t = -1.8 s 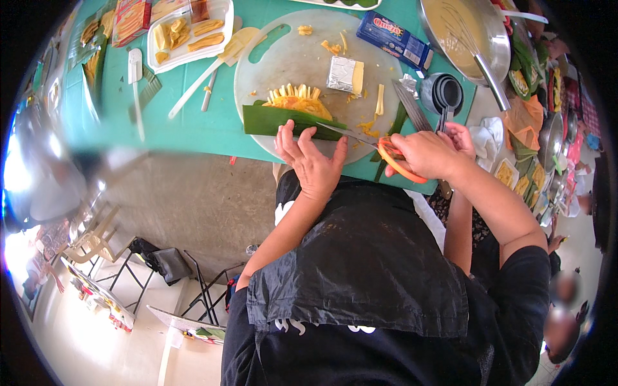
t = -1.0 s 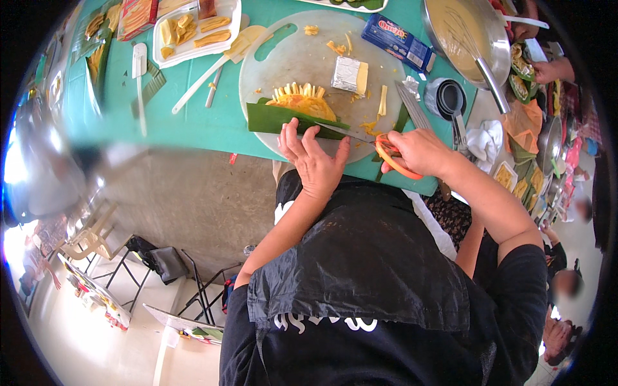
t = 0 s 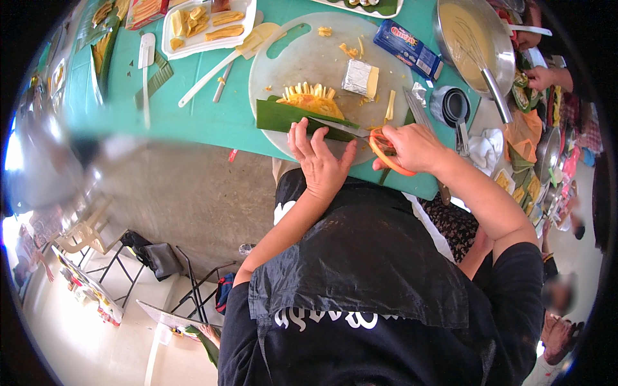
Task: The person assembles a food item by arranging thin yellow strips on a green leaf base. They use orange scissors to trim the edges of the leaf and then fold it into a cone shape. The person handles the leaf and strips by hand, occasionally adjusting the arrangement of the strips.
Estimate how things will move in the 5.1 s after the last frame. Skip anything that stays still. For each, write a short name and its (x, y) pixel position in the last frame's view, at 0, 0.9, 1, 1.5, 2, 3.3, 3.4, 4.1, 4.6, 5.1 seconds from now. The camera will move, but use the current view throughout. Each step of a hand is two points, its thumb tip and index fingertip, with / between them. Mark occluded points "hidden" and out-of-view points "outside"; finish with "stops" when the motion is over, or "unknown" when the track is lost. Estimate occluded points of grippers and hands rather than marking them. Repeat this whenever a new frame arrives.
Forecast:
orange-handled scissors: (367, 138) (363, 136) (363, 135) (359, 133) (355, 132) (343, 125) (342, 125) (333, 117) (329, 115) (326, 112)
right hand: (375, 168)/(393, 141) (371, 164)/(387, 137) (371, 163)/(388, 136) (366, 162)/(383, 134) (364, 159)/(378, 132) (348, 156)/(369, 127) (348, 155)/(369, 127) (338, 148)/(364, 122) (338, 146)/(364, 118) (332, 138)/(352, 111)

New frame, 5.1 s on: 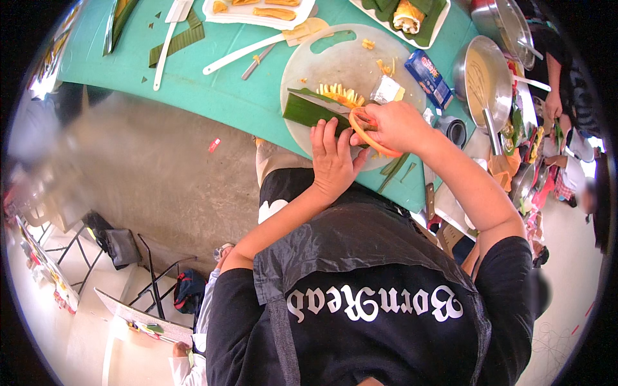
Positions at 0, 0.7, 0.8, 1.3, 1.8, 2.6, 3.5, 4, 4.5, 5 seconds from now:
orange-handled scissors: (350, 117) (401, 88) (378, 80) (325, 39) (425, 60) (340, 104) (336, 96) stops
banana leaf wrap with crepe and yellow strips: (328, 109) (331, 114) (330, 113) (331, 116) (334, 112) (315, 107) (313, 103) stops
thin banana leaf strip: (328, 100) (339, 86) (339, 85) (351, 67) (361, 50) stops
left hand: (364, 150)/(348, 127) (346, 145)/(340, 123) (340, 143)/(338, 123) (331, 148)/(341, 129) (330, 133)/(343, 119) (314, 126)/(287, 122) (317, 107)/(308, 113) (320, 105)/(311, 107) (320, 105)/(305, 99) (325, 102)/(306, 97)
right hand: (353, 142)/(371, 122) (382, 109)/(390, 97) (365, 93)/(374, 79) (327, 64)/(337, 48) (413, 78)/(425, 68) (344, 125)/(359, 110) (342, 120)/(356, 101) stops

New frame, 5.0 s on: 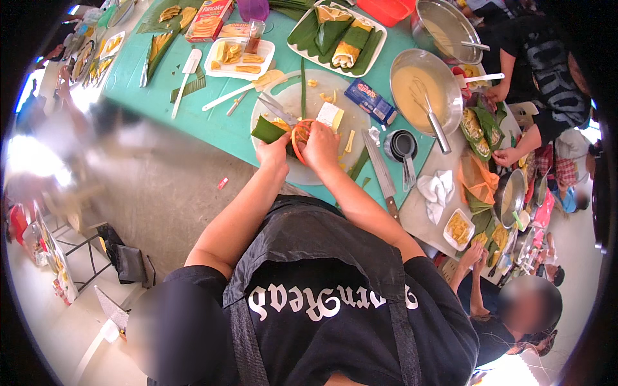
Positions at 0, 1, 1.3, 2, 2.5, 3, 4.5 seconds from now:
orange-handled scissors: (293, 124) (317, 117) (320, 117) (323, 121) (328, 118) (345, 99) (420, 190)
banana leaf wrap with crepe and yellow strips: (280, 132) (284, 137) (284, 138) (283, 139) (282, 134) (285, 94) (290, 10)
left hand: (288, 132)/(277, 130) (284, 133)/(272, 124) (284, 133)/(272, 125) (279, 133)/(274, 125) (279, 133)/(276, 119) (275, 96)/(289, 73) outside
right hand: (298, 141)/(310, 130) (306, 138)/(322, 125) (309, 141)/(326, 130) (305, 144)/(313, 136) (305, 141)/(315, 133) (317, 117)/(329, 104) (384, 218)/(404, 211)

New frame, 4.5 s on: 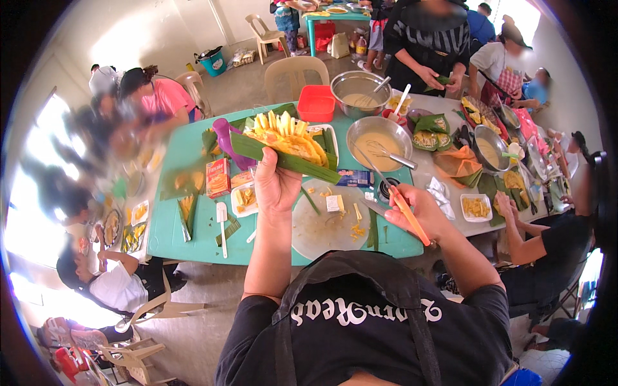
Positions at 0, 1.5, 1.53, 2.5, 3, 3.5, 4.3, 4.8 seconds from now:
orange-handled scissors: (391, 189) (375, 138) (378, 138) (375, 180) (384, 179) (388, 179) (390, 167) (395, 144)
banana leaf wrap with crepe and yellow strips: (285, 150) (272, 154) (275, 153) (325, 205) (331, 207) (330, 208) (326, 201) (324, 199)
left hand: (262, 152)/(271, 129) (271, 164)/(262, 137) (273, 164)/(265, 139) (326, 223)/(323, 181) (333, 222)/(332, 183) (334, 222)/(333, 185) (331, 213)/(328, 181) (330, 213)/(326, 180)
right hand: (386, 216)/(395, 207) (324, 166)/(333, 145) (332, 166)/(339, 146) (389, 206)/(376, 187) (392, 210)/(391, 187) (397, 206)/(393, 183) (406, 193)/(396, 168) (415, 181)/(406, 146)

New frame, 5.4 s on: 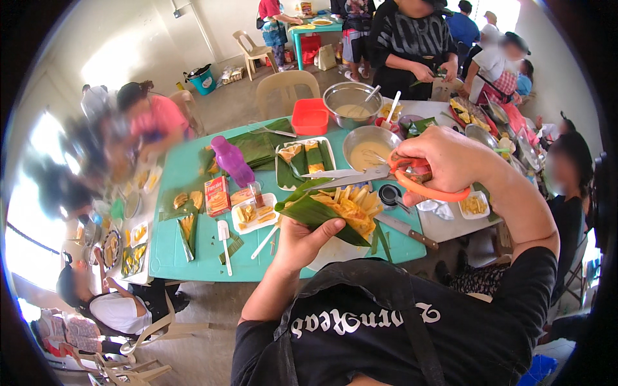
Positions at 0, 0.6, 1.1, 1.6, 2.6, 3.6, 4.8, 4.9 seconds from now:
orange-handled scissors: (384, 172) (386, 177) (387, 178) (392, 177) (394, 175) (391, 177) (402, 162) (402, 160)
banana leaf wrap with crepe and yellow strips: (331, 210) (333, 216) (333, 217) (337, 220) (340, 223) (344, 226) (350, 221) (350, 221)
left hand: (340, 221)/(334, 194) (343, 229)/(333, 194) (343, 226)/(336, 198) (346, 228)/(340, 199) (352, 239)/(346, 205) (350, 237)/(354, 213) (356, 237)/(359, 208) (356, 237)/(360, 209)
right hand: (411, 207)/(402, 167) (413, 210)/(407, 170) (413, 210)/(408, 172) (413, 211)/(423, 179) (418, 202)/(427, 169) (414, 202)/(406, 171) (428, 190)/(425, 150) (429, 191)/(425, 150)

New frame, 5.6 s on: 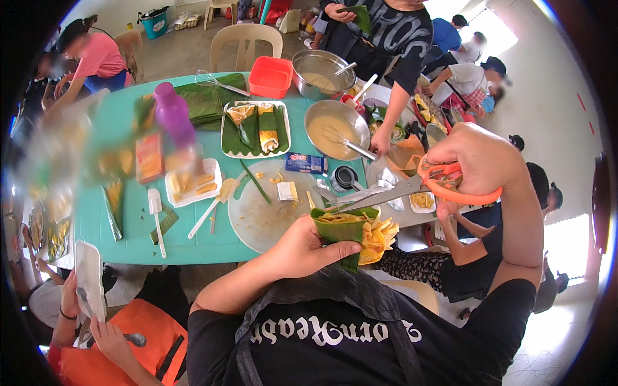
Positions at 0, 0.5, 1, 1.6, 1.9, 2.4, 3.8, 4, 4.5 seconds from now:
orange-handled scissors: (415, 184) (411, 188) (411, 188) (414, 171) (434, 169) (433, 182) (423, 177) (415, 176) (408, 179)
banana leaf wrap with crepe and yellow strips: (354, 234) (356, 234) (358, 233) (355, 229) (351, 212) (364, 216) (357, 190) (356, 189) (365, 192)
right hand: (443, 223)/(443, 180) (439, 225)/(444, 181) (438, 222)/(441, 183) (437, 212)/(433, 168) (455, 215)/(457, 163) (452, 228)/(466, 177) (428, 227)/(443, 172) (421, 220)/(436, 175) (415, 218)/(428, 177)

